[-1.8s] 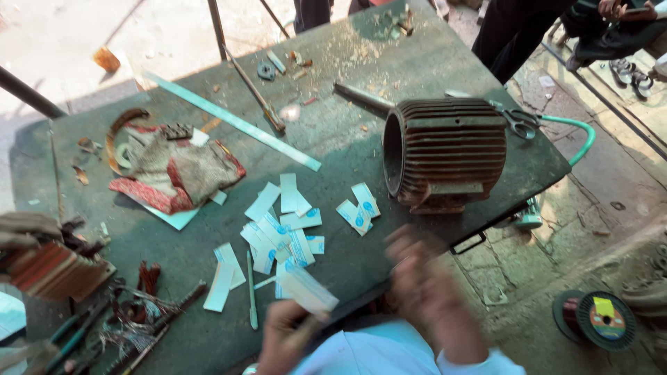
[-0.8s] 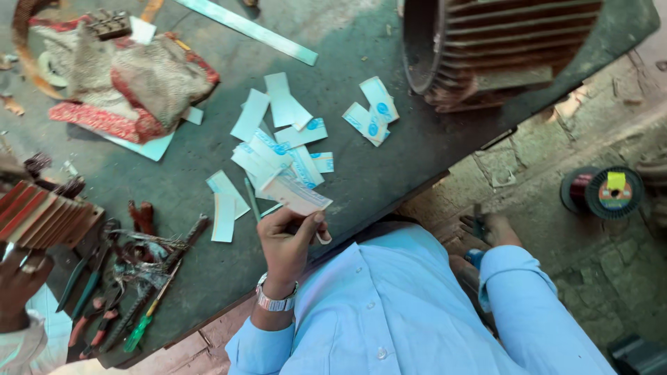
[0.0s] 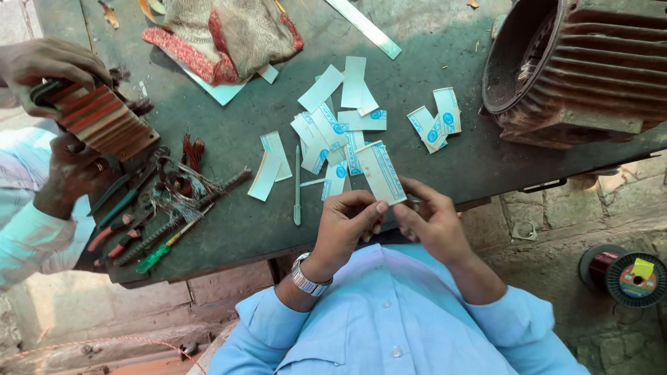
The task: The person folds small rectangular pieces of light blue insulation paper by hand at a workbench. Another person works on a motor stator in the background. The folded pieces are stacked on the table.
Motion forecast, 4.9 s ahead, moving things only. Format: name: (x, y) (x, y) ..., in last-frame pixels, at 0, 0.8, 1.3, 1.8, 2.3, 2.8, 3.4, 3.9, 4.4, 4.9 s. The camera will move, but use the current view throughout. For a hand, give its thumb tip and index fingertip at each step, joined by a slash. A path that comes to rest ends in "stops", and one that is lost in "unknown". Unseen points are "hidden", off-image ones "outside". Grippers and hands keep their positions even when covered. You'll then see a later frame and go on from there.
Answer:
folded light blue insulation paper piece: (381, 173) (338, 184) (331, 168) (243, 175) (241, 175) (264, 162) (268, 161) (271, 160) (284, 165) (299, 157)
short rusty steel ruler: (430, 183) (442, 187) (440, 172) hidden hidden hidden hidden (369, 96) (378, 130) (532, 169)
large bunch of insulation paper pieces: (320, 133) (320, 133) (320, 133) (308, 137) (309, 125) (295, 108) (309, 93) (350, 109) (359, 129) (514, 162)
left hand: (381, 205)/(384, 213) (353, 207)/(351, 212) (335, 187)/(329, 188) (243, 185)/(233, 192) (239, 188)/(233, 189) (260, 177)/(262, 172) (267, 173)/(263, 163) (272, 169)/(269, 149) (288, 173)/(283, 150) (304, 163)/(300, 142)
right hand: (402, 206)/(399, 186) (436, 173)/(423, 162) (438, 165)/(429, 157) (303, 135)/(349, 103) (302, 145)/(321, 115) (295, 131)/(308, 103) (291, 119)/(311, 93) (337, 125)/(347, 103) (349, 142)/(358, 128) (505, 173)/(508, 160)

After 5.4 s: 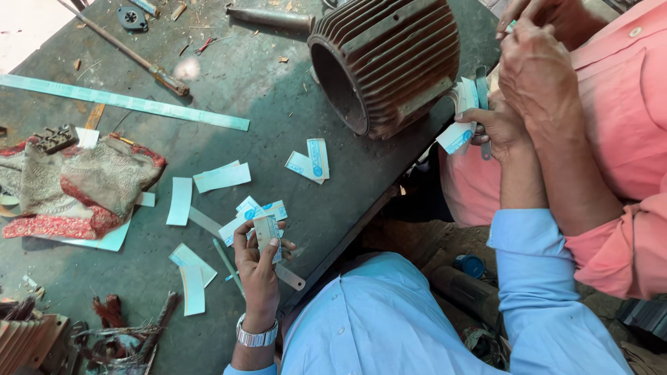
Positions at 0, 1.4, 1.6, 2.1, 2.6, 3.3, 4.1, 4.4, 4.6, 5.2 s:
folded light blue insulation paper piece: (268, 236) outside outside outside (499, 16) (147, 315) (147, 198) (176, 203) (194, 195) (211, 225)
large bunch of insulation paper pieces: (464, 109) (481, 45) (475, 48) (469, 44) (448, 74) hidden hidden hidden hidden hidden
small bunch of insulation paper pieces: (222, 177) (222, 177) (222, 177) (222, 177) (222, 177) (222, 177) (206, 178) (201, 198) (328, 150) (432, 55)
left hand: (274, 239)/(259, 223) outside outside (456, 28)/outside (481, 25)/(490, 6) (181, 305)/(173, 297) (179, 205)/(144, 200) (202, 209)/(200, 202) (228, 203)/(226, 192) (242, 243)/(224, 199)
right hand: (460, 115)/(463, 103) (420, 16)/(427, 10) (428, 11)/(437, 19) (435, 37)/(447, 41) (486, 64)/(476, 57) (253, 230)/(239, 200) (204, 195)/(207, 179) (199, 201)/(197, 192) (325, 153)/(328, 147) (443, 79)/(452, 61)

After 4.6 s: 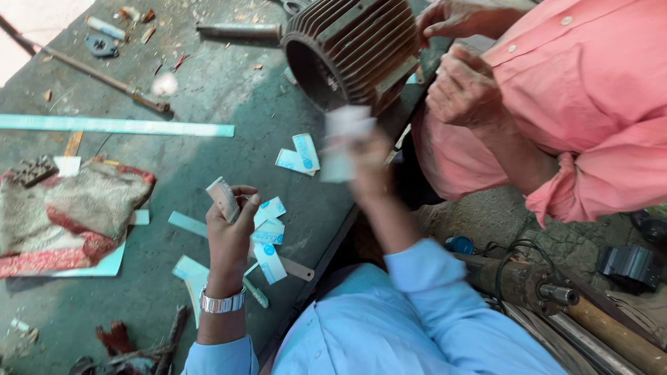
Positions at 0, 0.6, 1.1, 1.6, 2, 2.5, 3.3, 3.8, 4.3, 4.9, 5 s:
folded light blue insulation paper piece: (222, 198) (242, 227) (241, 216) (259, 231) (271, 241) (279, 236) (240, 220) (255, 219) (195, 270) (249, 208) (269, 189)
short rusty steel ruler: hidden hidden (440, 49) hidden hidden hidden hidden (453, 32) stops
small bunch of insulation paper pieces: (346, 141) (427, 41) hidden hidden hidden hidden hidden hidden hidden hidden hidden
fanned bunch of blue-printed insulation paper pieces: (268, 227) (268, 227) (268, 227) (268, 227) (276, 219) (279, 215) (258, 212) (264, 214) (285, 197) (281, 195) (283, 202)
left hand: (256, 203)/(252, 192) (276, 241)/(249, 201) (262, 209)/(248, 186) (283, 235)/(247, 217) (295, 246)/(265, 234) (300, 241)/(267, 227) (275, 223)/(248, 210) (283, 218)/(244, 198) (223, 268)/(196, 267) (281, 206)/(267, 204) (308, 189)/(292, 188)
right hand: (346, 143)/(346, 137) (440, 64)/(447, 47) (441, 72)/(443, 61) (324, 203)/(310, 182) (286, 229)/(259, 192) (284, 221)/(264, 184) (268, 200)/(256, 192) (279, 204)/(276, 198) (301, 181)/(299, 178) (313, 183)/(306, 173) (316, 184)/(307, 175)

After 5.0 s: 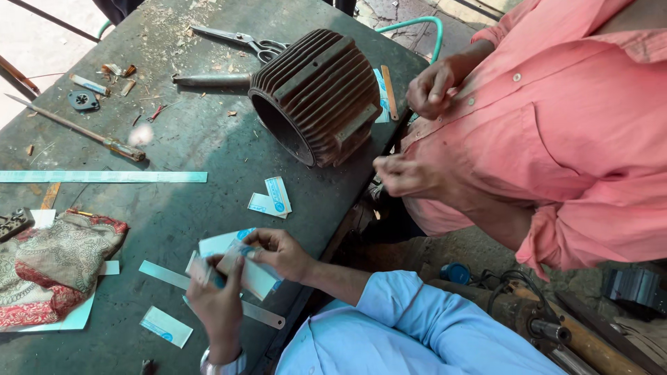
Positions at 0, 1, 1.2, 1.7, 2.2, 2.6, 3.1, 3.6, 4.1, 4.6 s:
folded light blue insulation paper piece: (198, 268) (279, 250) (278, 251) (207, 273) (180, 280) (208, 223) (240, 170) (261, 127) (257, 135) (257, 135)
short rusty steel ruler: (390, 93) (390, 93) (390, 93) (390, 93) (390, 93) (390, 93) (382, 115) (373, 141) (362, 170) (303, 230)
large bunch of insulation paper pieces: (381, 97) (381, 97) (381, 97) (381, 97) (381, 97) (381, 97) (384, 49) (381, 57) (359, 96) (267, 201)
fanned bunch of blue-printed insulation paper pieces: (242, 260) (344, 210) (345, 210) (290, 246) (239, 262) stops
light blue insulation paper strip: hidden (287, 262) (289, 264) (237, 291) (202, 301) (204, 208) (236, 162) (263, 137) (250, 133) (250, 133)
left hand: (240, 263)/(225, 262) (261, 239)/(270, 205) (271, 252)/(268, 207) (217, 281)/(220, 264) (188, 282)/(187, 277) (217, 207)/(213, 206) (258, 160)/(249, 157) (273, 115)/(254, 95) (347, 165)/(342, 159) (286, 228)/(296, 216)
right hand: (250, 255)/(242, 246) (345, 207)/(342, 200) (342, 206)/(340, 201) (278, 238)/(274, 229) (364, 181)/(362, 178) (388, 137)/(391, 129) (370, 86)/(379, 71) (371, 95)/(385, 73) (352, 171)/(357, 136) (376, 191)/(375, 180)

